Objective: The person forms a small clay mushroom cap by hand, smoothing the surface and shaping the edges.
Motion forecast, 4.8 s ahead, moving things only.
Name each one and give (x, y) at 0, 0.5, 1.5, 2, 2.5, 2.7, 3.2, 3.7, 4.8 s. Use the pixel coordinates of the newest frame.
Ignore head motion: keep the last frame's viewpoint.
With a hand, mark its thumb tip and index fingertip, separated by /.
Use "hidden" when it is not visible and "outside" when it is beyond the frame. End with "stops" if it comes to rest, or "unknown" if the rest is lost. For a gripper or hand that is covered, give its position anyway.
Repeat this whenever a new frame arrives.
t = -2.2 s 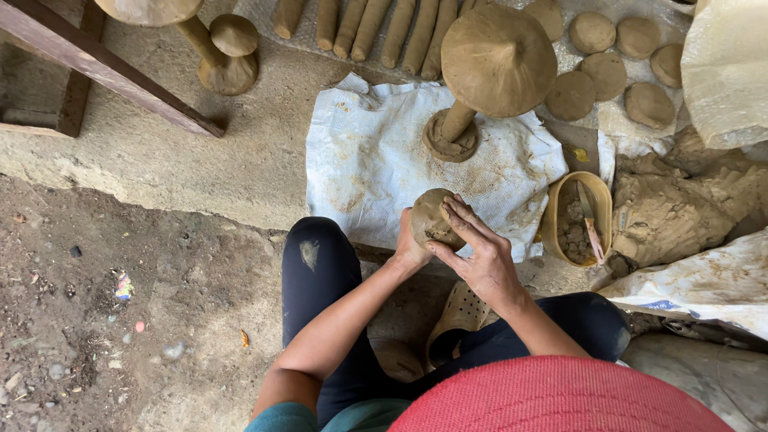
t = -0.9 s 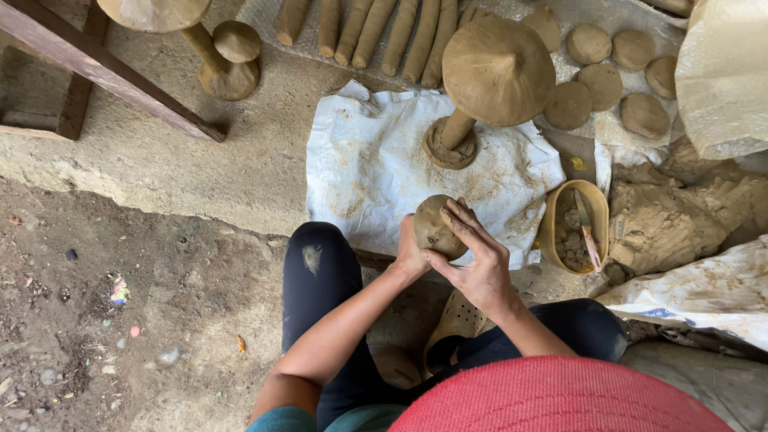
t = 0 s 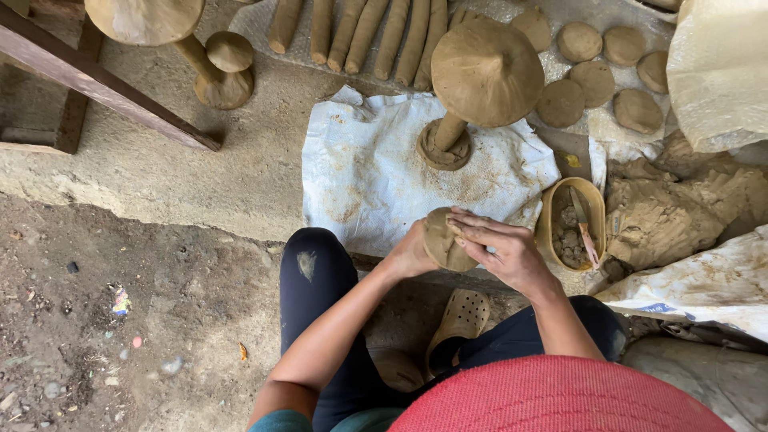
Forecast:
small clay mushroom: (451, 239) (439, 226) (439, 231) (441, 230) (438, 232) (437, 231) (435, 230) (438, 230) (446, 249)
left hand: (460, 261)/(459, 235) (452, 233)/(450, 223) (458, 239)/(450, 213) (460, 238)/(452, 222) (454, 231)/(452, 213) (457, 234)/(452, 218) (449, 228)/(445, 215) (451, 228)/(445, 218) (469, 264)/(470, 239)
right hand: (463, 241)/(457, 225) (437, 245)/(447, 210) (442, 247)/(446, 216) (445, 251)/(445, 222) (450, 246)/(443, 223) (444, 243)/(446, 221) (427, 244)/(443, 215) (426, 237)/(451, 217) (449, 277)/(446, 224)

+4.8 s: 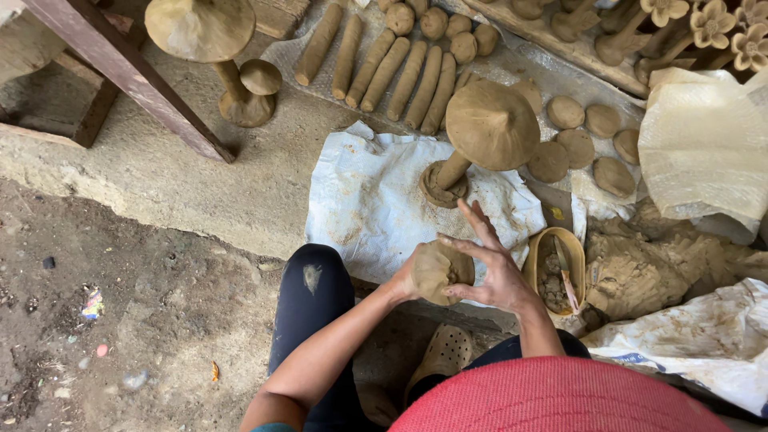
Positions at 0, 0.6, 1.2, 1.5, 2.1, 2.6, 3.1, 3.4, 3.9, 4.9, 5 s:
small clay mushroom: (442, 271) (445, 284) (438, 274) (433, 264) (424, 253) (405, 234) (417, 236) (417, 236) (437, 264) (445, 240) (451, 240)
left hand: (460, 288)/(462, 266) (459, 305)/(463, 285) (461, 289)/(459, 271) (454, 278)/(453, 255) (442, 255)/(438, 243) (427, 238)/(423, 227) (420, 232)/(423, 225) (418, 230)/(424, 223) (443, 278)/(446, 262) (446, 242)/(458, 234) (447, 238)/(469, 236)
right hand: (446, 294)/(446, 245) (449, 309)/(440, 260) (442, 293)/(442, 264) (437, 281)/(440, 258) (429, 265)/(437, 241) (459, 247)/(459, 232) (422, 263)/(464, 207) (427, 257)/(446, 211) (447, 283)/(441, 251) (457, 238)/(455, 216) (465, 230)/(458, 214)

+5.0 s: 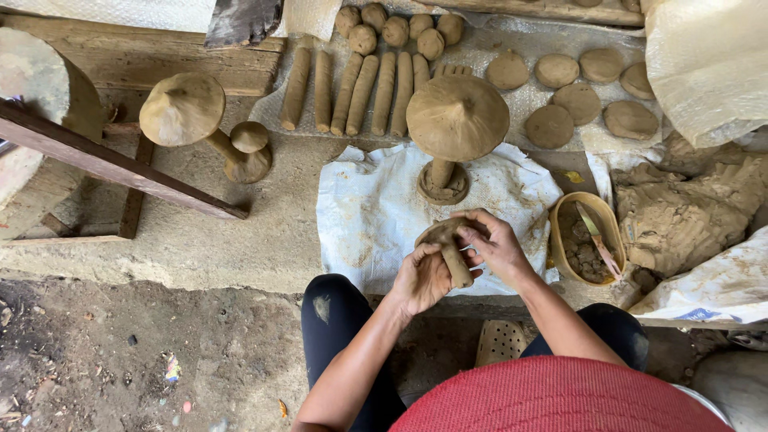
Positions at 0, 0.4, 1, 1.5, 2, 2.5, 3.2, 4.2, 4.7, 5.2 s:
left hand: (439, 244)/(466, 236) (437, 238)/(468, 247) (438, 239)/(466, 247) (443, 244)/(467, 246) (446, 247)/(467, 247) (448, 245)/(468, 247) (445, 246)/(466, 248) (439, 244)/(466, 246) (450, 254)/(466, 255) (451, 255)/(465, 257)
right hand: (459, 231)/(452, 216) (471, 220)/(455, 224) (459, 232)/(456, 231) (470, 233)/(461, 225) (462, 236)/(453, 223) (460, 234)/(454, 220) (467, 230)/(448, 218) (463, 235)/(454, 212) (463, 242)/(460, 218) (467, 239)/(472, 216)

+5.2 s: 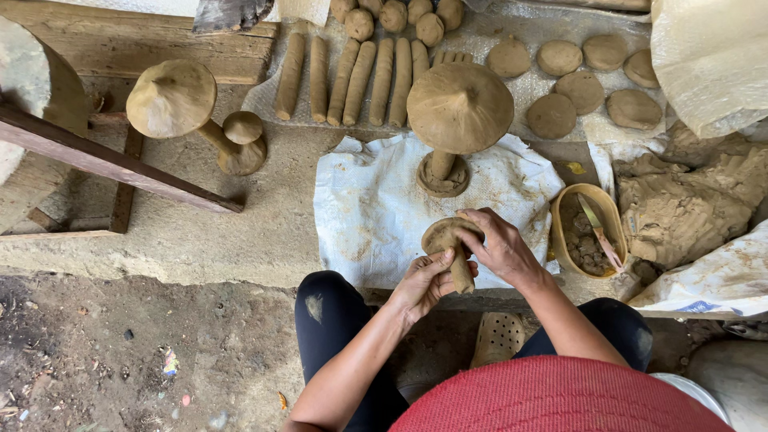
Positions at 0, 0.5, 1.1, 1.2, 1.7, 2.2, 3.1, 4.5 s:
right hand: (463, 233)/(469, 210) (464, 227)/(467, 206) (485, 215)/(475, 204) (475, 224)/(472, 201) (452, 243)/(460, 206) (485, 220)/(473, 200) (461, 236)/(455, 221) (464, 237)/(467, 212)

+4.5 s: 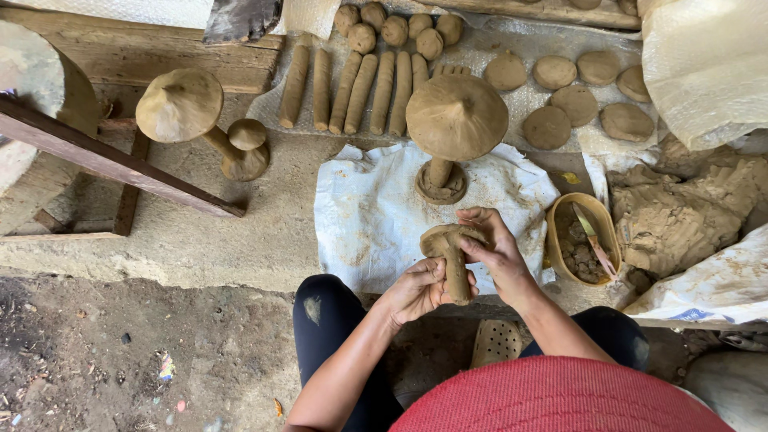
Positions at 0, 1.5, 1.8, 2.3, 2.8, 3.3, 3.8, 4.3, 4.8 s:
small clay mushroom: (455, 252) (427, 248) (439, 264) (448, 272) (426, 276) (436, 282) (443, 286) (438, 290) (432, 295)
left hand: (441, 260)/(467, 263) (422, 269)/(429, 263) (446, 271)/(451, 266) (459, 284)/(452, 265) (448, 283)/(441, 272) (446, 288)/(441, 279) (443, 285)/(441, 277) (460, 303)/(456, 281) (455, 311)/(456, 280)
right hand: (460, 242)/(463, 218) (585, 249)/(571, 235) (569, 236)/(580, 225) (488, 251)/(488, 229) (421, 286)/(420, 263) (425, 314)/(421, 261) (430, 305)/(430, 274) (434, 305)/(431, 259) (435, 317)/(432, 268)

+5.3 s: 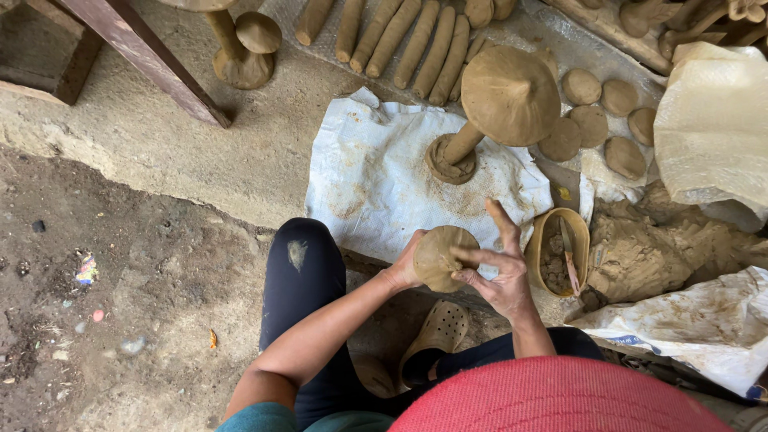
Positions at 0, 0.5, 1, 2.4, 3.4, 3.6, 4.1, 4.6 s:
small clay mushroom: (445, 258) (453, 269) (454, 280) (431, 228) (463, 229) stops
left hand: (462, 275)/(465, 250) (466, 286)/(475, 259) (467, 297)/(478, 276) (444, 242)/(442, 225) (451, 223)/(477, 237) stops
right hand: (452, 279)/(457, 251) (457, 284)/(459, 266) (461, 296)/(455, 276) (429, 251)/(464, 204) (496, 215)/(475, 216) (492, 218)/(474, 218) (482, 223)/(478, 210) (484, 225)/(473, 211)

